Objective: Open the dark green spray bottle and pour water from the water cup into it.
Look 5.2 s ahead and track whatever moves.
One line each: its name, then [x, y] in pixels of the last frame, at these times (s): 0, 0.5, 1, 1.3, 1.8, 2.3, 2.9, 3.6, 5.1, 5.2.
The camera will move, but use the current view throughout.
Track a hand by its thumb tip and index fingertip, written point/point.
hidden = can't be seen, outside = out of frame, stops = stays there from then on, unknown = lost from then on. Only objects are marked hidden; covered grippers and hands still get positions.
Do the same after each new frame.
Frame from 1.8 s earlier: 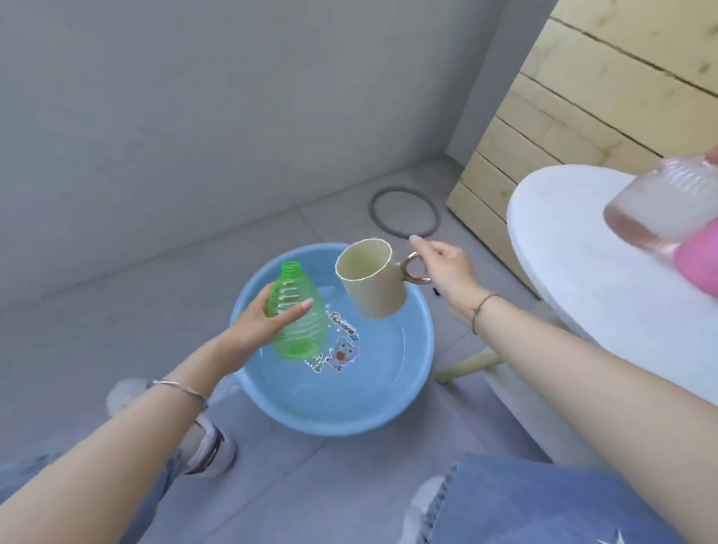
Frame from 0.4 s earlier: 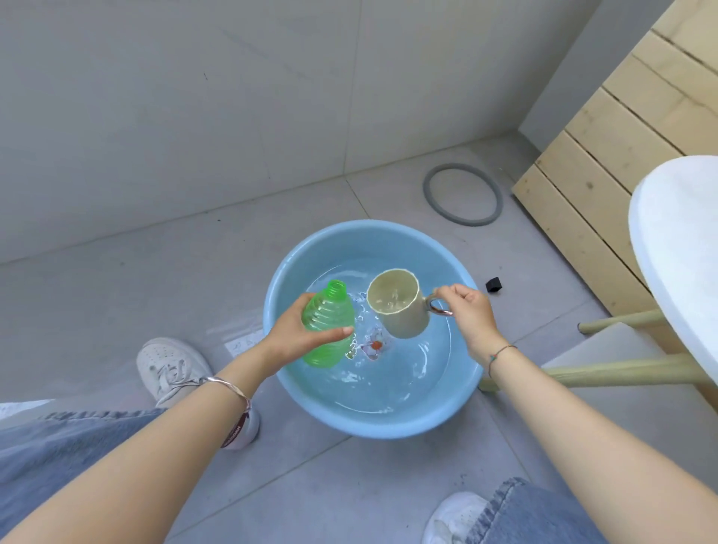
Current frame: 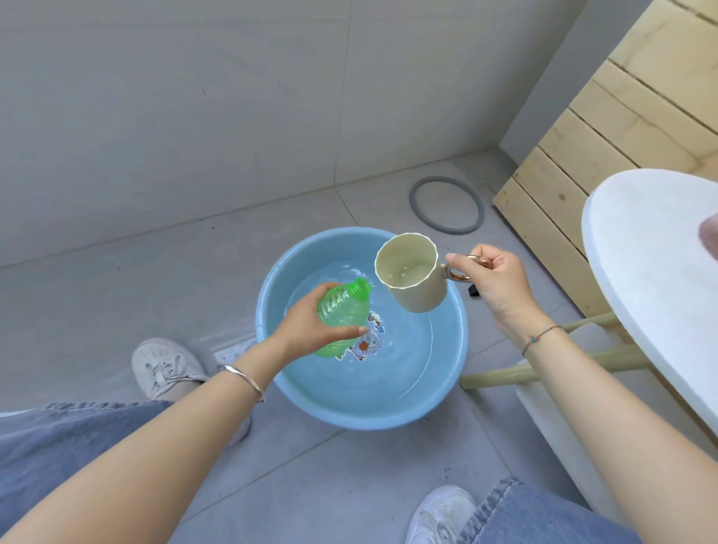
dark green ribbed bottle: [342, 317] [360, 319] [363, 323] [364, 326] [365, 327] [368, 326] [346, 324] [324, 327] [352, 325] [353, 326]
cream mug with metal handle: [412, 273] [437, 282] [446, 276] [445, 274] [440, 269] [421, 262] [419, 297] [391, 358] [421, 282] [423, 283]
left hand: [365, 329]/[344, 286] [384, 335]/[359, 285] [387, 339]/[359, 290] [388, 343]/[360, 294] [390, 343]/[360, 295] [395, 340]/[365, 295] [371, 333]/[345, 298] [348, 337]/[324, 303] [379, 342]/[350, 298] [380, 343]/[349, 297]
right hand: [447, 256]/[477, 270] [462, 264]/[500, 277] [471, 256]/[506, 269] [465, 256]/[501, 265] [455, 254]/[484, 260] [436, 258]/[455, 266] [433, 279]/[450, 289] [396, 344]/[409, 349] [447, 265]/[481, 276] [448, 264]/[481, 276]

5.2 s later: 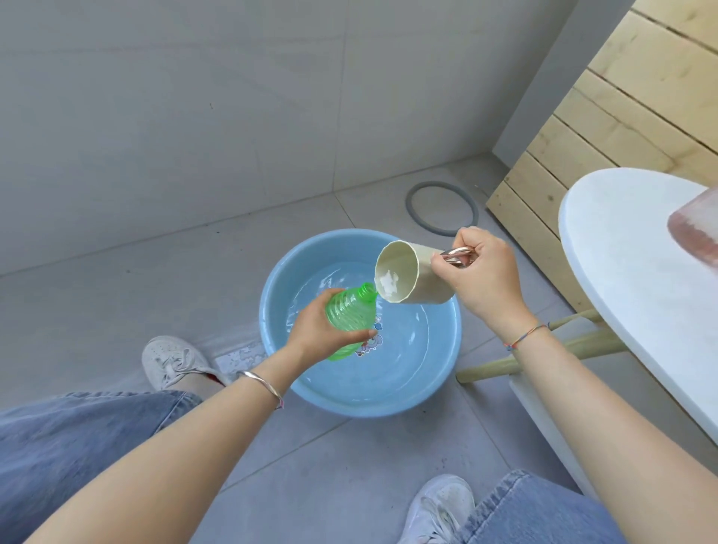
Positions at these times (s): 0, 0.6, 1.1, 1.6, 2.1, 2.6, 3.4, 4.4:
dark green ribbed bottle: [350, 317] [350, 322] [352, 325] [354, 325] [347, 325] [328, 327] [323, 325] [345, 321]
cream mug with metal handle: [413, 273] [414, 265] [408, 260] [394, 257] [389, 260] [384, 339] [381, 317] [398, 270]
left hand: [375, 333]/[347, 292] [374, 335]/[344, 296] [377, 338]/[348, 299] [378, 336]/[350, 299] [376, 336]/[347, 304] [352, 338]/[328, 310] [347, 335]/[320, 304] [372, 333]/[344, 298]
right hand: [436, 256]/[465, 265] [434, 249]/[462, 256] [424, 250]/[449, 253] [411, 256]/[425, 263] [405, 257]/[423, 266] [392, 323]/[403, 335] [411, 303]/[417, 317] [414, 251]/[443, 260]

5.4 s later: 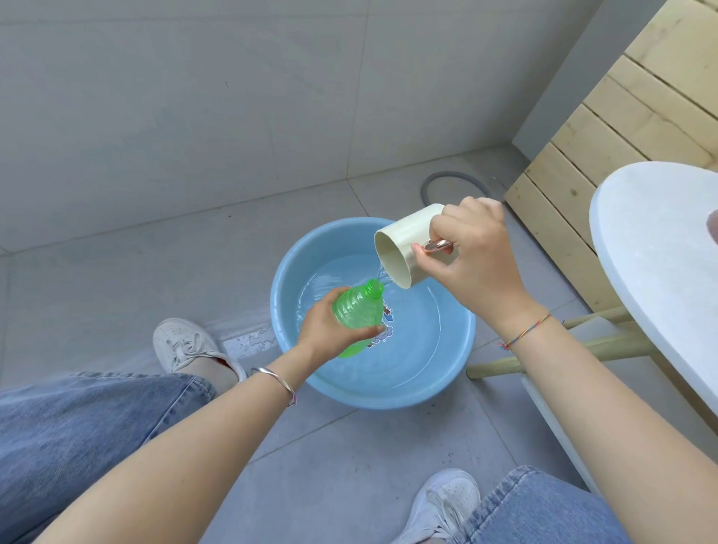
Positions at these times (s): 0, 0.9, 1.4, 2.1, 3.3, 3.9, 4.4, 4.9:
dark green ribbed bottle: [357, 315] [348, 317] [338, 319] [338, 316] [358, 313] stops
cream mug with metal handle: [408, 246] [416, 305] [402, 337] [399, 307] [418, 261] [419, 258] [416, 256] [413, 256]
left hand: [384, 328]/[354, 293] [372, 329]/[348, 297] [362, 331]/[338, 301] [361, 327]/[336, 295] [385, 327]/[355, 291] stops
right hand: [421, 238]/[443, 247] [428, 287]/[447, 300] [407, 328]/[417, 333] [422, 300]/[439, 306] [443, 248]/[466, 255] [441, 245]/[465, 251] [437, 246]/[462, 251] [431, 249]/[457, 252]

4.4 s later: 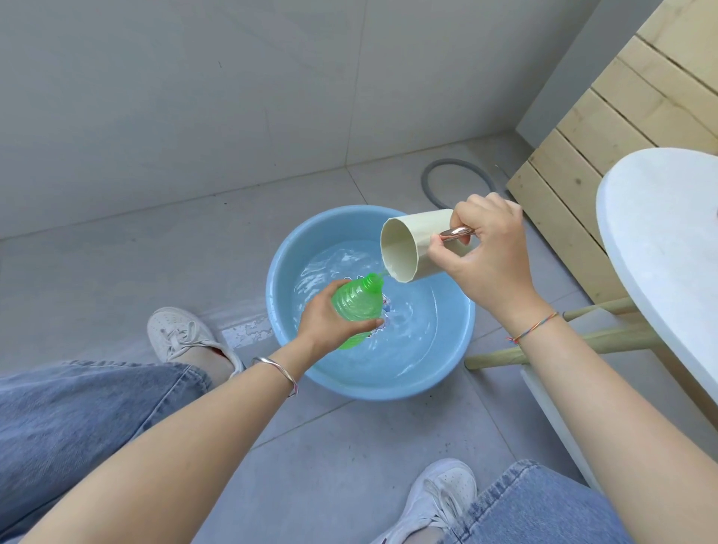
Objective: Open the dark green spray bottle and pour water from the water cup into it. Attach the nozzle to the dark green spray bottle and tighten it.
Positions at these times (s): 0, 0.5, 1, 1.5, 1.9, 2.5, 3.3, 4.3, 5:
dark green ribbed bottle: [357, 307] [357, 306] [361, 305] [364, 302] [367, 284] [541, 199] outside outside outside
cream mug with metal handle: [415, 245] [412, 244] [410, 243] [408, 240] [454, 208] outside outside outside outside
left hand: [382, 321]/[352, 281] [384, 320]/[354, 281] [387, 318]/[357, 280] [389, 315]/[360, 277] [395, 299]/[368, 261] [604, 220]/[552, 155] outside outside outside
right hand: [437, 235]/[463, 239] [431, 237]/[457, 241] [428, 240]/[451, 240] [425, 242]/[445, 248] [508, 192]/[535, 217] outside outside unknown

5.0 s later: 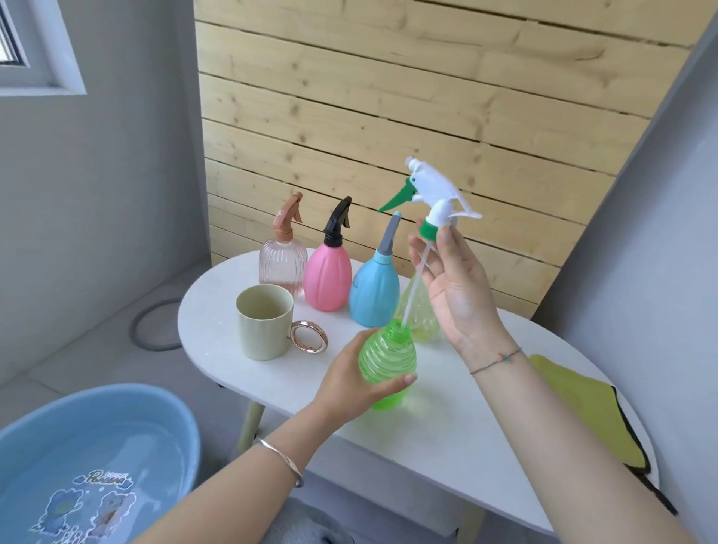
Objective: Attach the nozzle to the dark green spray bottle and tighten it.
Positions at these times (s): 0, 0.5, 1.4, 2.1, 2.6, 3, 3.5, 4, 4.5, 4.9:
white and green spray nozzle: [433, 196] [409, 297] [403, 299] [417, 297] [423, 301] [423, 303] [425, 306] [424, 312] [421, 315] [412, 312]
left hand: [411, 378]/[388, 335] [407, 390]/[389, 334] [416, 387]/[385, 333] [423, 293]/[423, 269] [416, 293]/[437, 284] [407, 300]/[411, 289] [403, 285]/[416, 282] [378, 288]/[412, 293] [378, 315]/[383, 284] [408, 389]/[393, 332]
right hand: [444, 230]/[428, 217] [405, 329]/[395, 311] [392, 330]/[395, 316] [394, 327]/[405, 324] [394, 325]/[404, 317] [405, 328]/[414, 328] [433, 305]/[441, 325] [465, 292]/[433, 304] [402, 338]/[400, 323] [393, 330]/[409, 324]

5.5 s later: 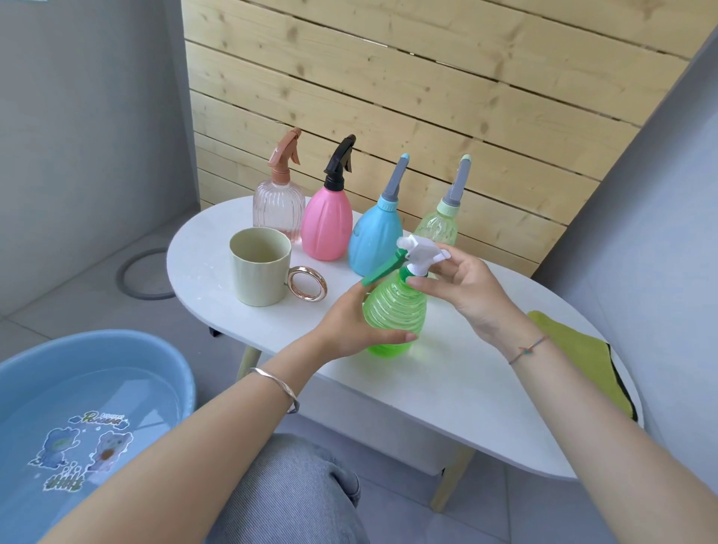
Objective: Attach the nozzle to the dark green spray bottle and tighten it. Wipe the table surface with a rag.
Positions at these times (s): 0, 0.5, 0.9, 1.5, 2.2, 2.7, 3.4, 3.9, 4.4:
dark green ribbed bottle: [394, 314] [394, 314] [394, 315] [398, 313] [409, 317] [409, 319] [443, 306] [493, 274] [479, 274]
white and green spray nozzle: [420, 255] [418, 247] [428, 251] [429, 251] [435, 250] [434, 251] [485, 237] [523, 217] [505, 219]
pale green spray bottle with grey nozzle: [436, 232] [436, 232] [436, 232] [436, 232] [436, 232] [436, 232] [436, 232] [449, 242] [449, 241]
left hand: [417, 339]/[396, 289] [409, 338]/[392, 293] [412, 337]/[389, 291] [419, 337]/[390, 284] [425, 337]/[399, 294] [423, 344]/[411, 284] [426, 293]/[405, 254] [453, 243]/[424, 208] [453, 244]/[424, 208]
right hand: [408, 284]/[410, 248] [403, 280]/[399, 262] [385, 271]/[410, 267] [398, 275]/[411, 264] [411, 283]/[415, 267] [415, 285]/[413, 269] [454, 264]/[461, 248] [497, 240]/[504, 227] [481, 241]/[488, 230]

